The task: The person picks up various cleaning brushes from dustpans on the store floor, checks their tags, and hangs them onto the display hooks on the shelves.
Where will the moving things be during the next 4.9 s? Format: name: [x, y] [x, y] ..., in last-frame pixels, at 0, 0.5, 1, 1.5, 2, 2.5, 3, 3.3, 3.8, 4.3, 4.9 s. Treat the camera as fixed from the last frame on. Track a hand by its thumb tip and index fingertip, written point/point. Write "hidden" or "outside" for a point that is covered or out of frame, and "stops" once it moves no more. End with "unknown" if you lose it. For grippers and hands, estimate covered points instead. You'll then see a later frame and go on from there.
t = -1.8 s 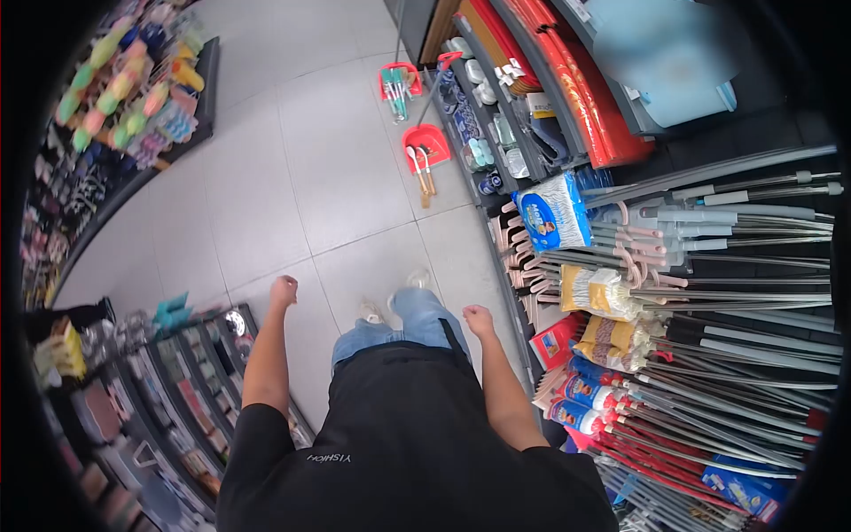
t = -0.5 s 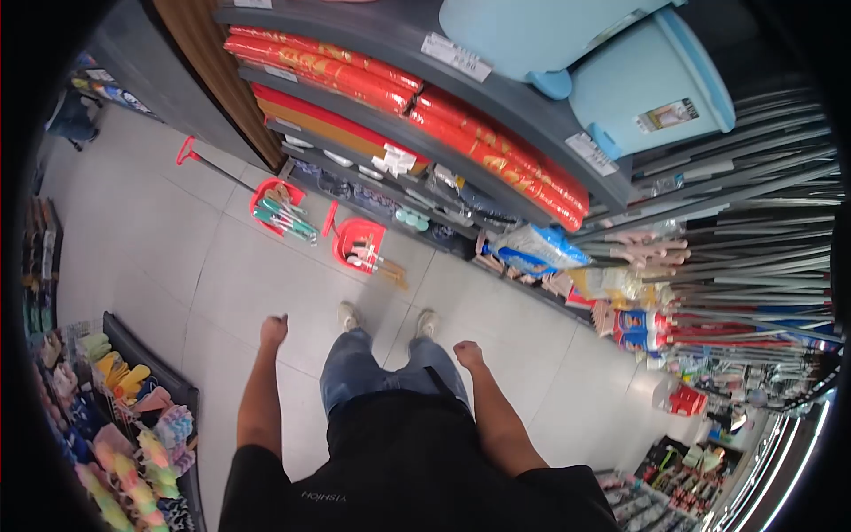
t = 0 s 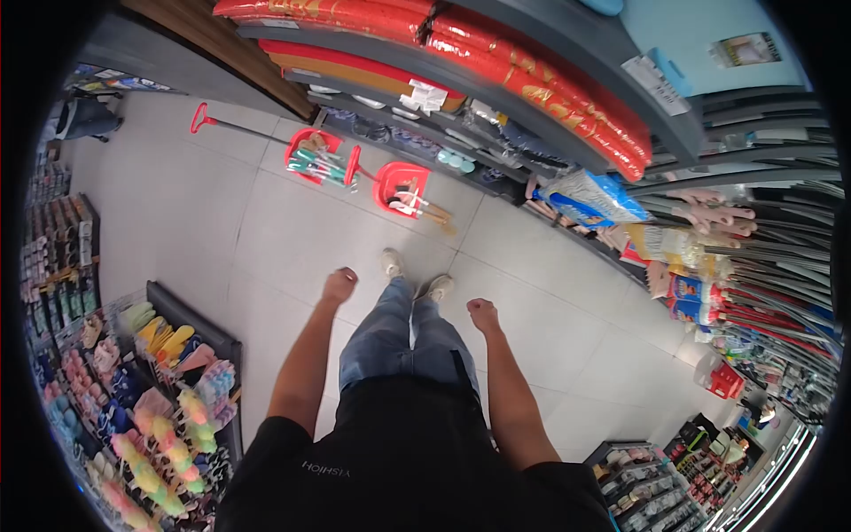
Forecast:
pair of wooden-handled brushes: [422, 207] [422, 207] [420, 207] [421, 231] [439, 280] [389, 317] [380, 386] [437, 368] [386, 411] [369, 376] [369, 395]
left hand: [352, 279]/[354, 279] [384, 306]/[382, 295] [371, 271]/[375, 263] [373, 283]/[376, 279] [424, 312]/[430, 294] [370, 374]/[388, 362] [371, 449]/[381, 443] [368, 450]/[371, 454] [317, 430]/[311, 401] [337, 442]/[342, 404] [338, 450]/[339, 425]
right hand: [468, 303]/[470, 305] [463, 262]/[466, 259] [432, 220]/[440, 205] [422, 249]/[429, 247] [444, 325]/[448, 316] [398, 362]/[405, 353] [409, 380]/[351, 382] [502, 378]/[465, 369] [357, 493]/[349, 450] [311, 460]/[312, 388] [326, 497]/[314, 452]

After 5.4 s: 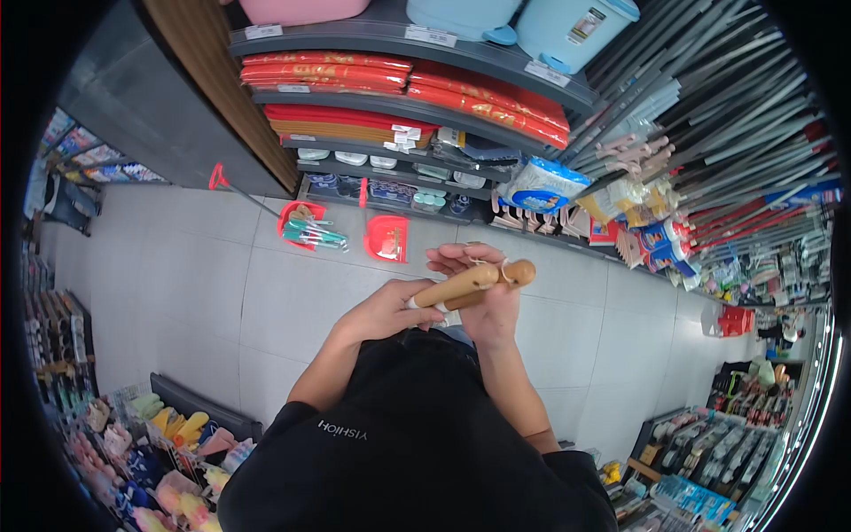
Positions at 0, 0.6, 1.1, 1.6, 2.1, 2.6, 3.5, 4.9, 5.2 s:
pair of wooden-handled brushes: [449, 294] [504, 331] [594, 374] [657, 401] [688, 385] [726, 329] [748, 325] [763, 328] [763, 333]
left hand: [439, 319]/[444, 306] [487, 343]/[496, 329] [575, 386]/[565, 377] [642, 410]/[639, 399] [673, 391]/[671, 385] [719, 335]/[714, 330] [746, 330]/[741, 327] [764, 330]/[760, 332] [762, 333]/[760, 336]
right hand: [494, 283]/[470, 247] [563, 307]/[546, 294] [635, 360]/[631, 352] [681, 395]/[681, 388] [706, 386]/[707, 378] [737, 336]/[736, 329] [753, 325]/[752, 320] [764, 332]/[764, 330] [765, 334]/[766, 331]

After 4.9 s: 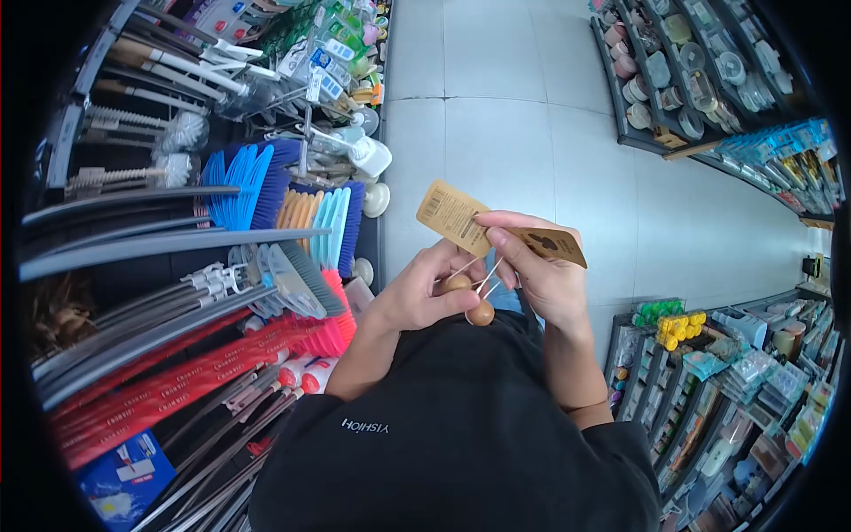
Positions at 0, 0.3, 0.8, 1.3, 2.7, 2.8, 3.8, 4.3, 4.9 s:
pair of wooden-handled brushes: [468, 299] [489, 141] outside outside outside outside outside outside outside
left hand: [479, 299]/[486, 283] [491, 102]/[505, 122] outside outside outside outside outside outside outside
right hand: [495, 233]/[479, 218] [494, 69]/[476, 60] outside outside outside outside outside outside outside

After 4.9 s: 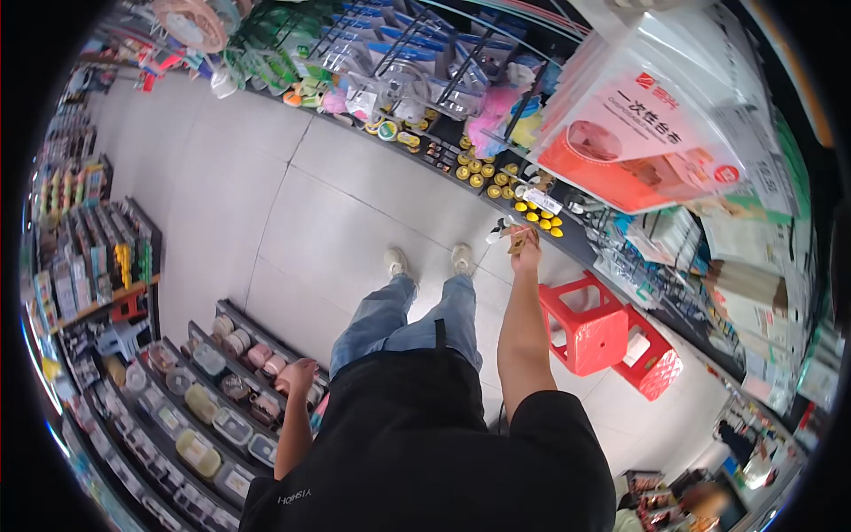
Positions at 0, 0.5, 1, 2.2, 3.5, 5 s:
pair of wooden-handled brushes: [508, 237] [521, 208] [519, 201] [524, 193] [528, 186] hidden
left hand: [313, 362]/[316, 360] [352, 392]/[353, 391] [357, 392]/[357, 391] [345, 382]/[347, 381] [352, 383]/[355, 381] [271, 331]/[280, 336]
right hand: [525, 231]/[525, 224] [546, 212]/[544, 205] [557, 203]/[549, 193] [554, 195]/[549, 187] [542, 208]/[539, 205] [308, 201]/[316, 209]

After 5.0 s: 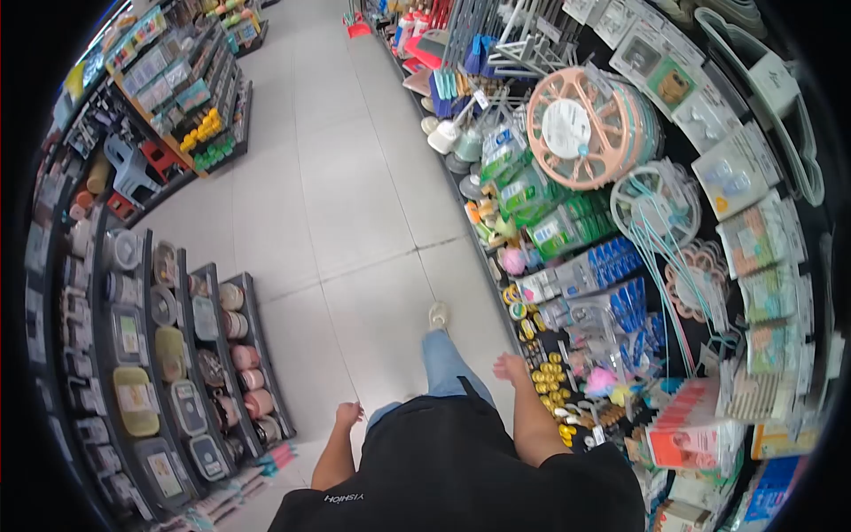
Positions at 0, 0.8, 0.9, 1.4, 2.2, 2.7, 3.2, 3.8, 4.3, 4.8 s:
left hand: [358, 402]/[362, 411] [313, 275]/[315, 285] [306, 270]/[306, 279] [291, 165]/[291, 170] [297, 116]/[298, 121] [282, 87]/[281, 90] [298, 49]/[298, 52] [303, 45]/[302, 49] [295, 31]/[295, 33] [296, 17]/[294, 21]
right hand: [502, 352]/[497, 359] [428, 182]/[427, 188] [420, 177]/[419, 182] [422, 163]/[427, 169] [364, 65]/[365, 68] [369, 49]/[369, 53] [369, 45]/[369, 49] [361, 16]/[361, 18] [355, 12]/[356, 14] [346, 5]/[347, 8]

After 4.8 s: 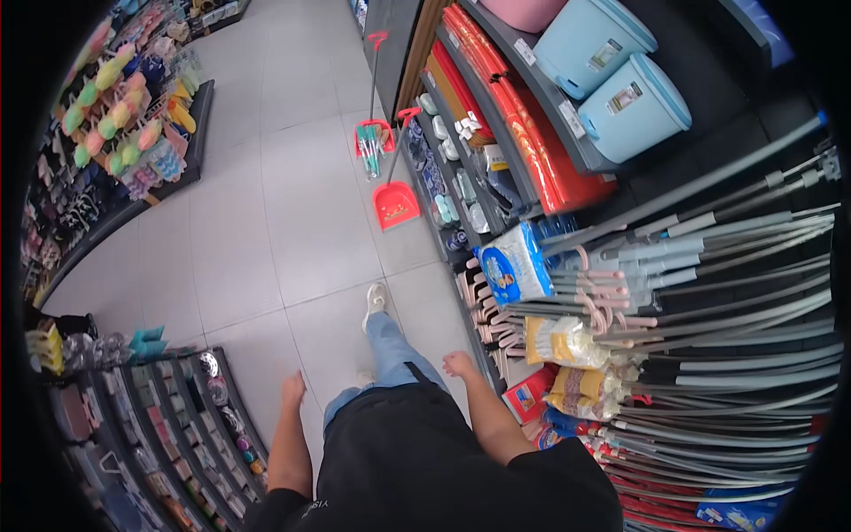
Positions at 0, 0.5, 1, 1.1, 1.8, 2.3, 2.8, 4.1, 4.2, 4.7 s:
teal sponge brush with white handle: hidden hidden hidden hidden hidden hidden [374, 121] [362, 147] [353, 151] [308, 120]
left hand: [298, 370]/[302, 388] [301, 356]/[306, 372] [280, 266]/[281, 278] [272, 242]/[271, 253] [273, 114]/[272, 118] [298, 104]/[298, 106] [304, 123]/[306, 124] [312, 126]/[312, 127] [312, 129]/[312, 130] [314, 136]/[319, 132]
right hand: [443, 358]/[443, 362] [405, 242]/[409, 250] [380, 194]/[382, 201] [391, 209]/[395, 215] [372, 138]/[373, 145] [367, 122]/[368, 129] [371, 136]/[370, 140] [359, 155]/[363, 162] [354, 162]/[357, 168] [315, 144]/[315, 146]

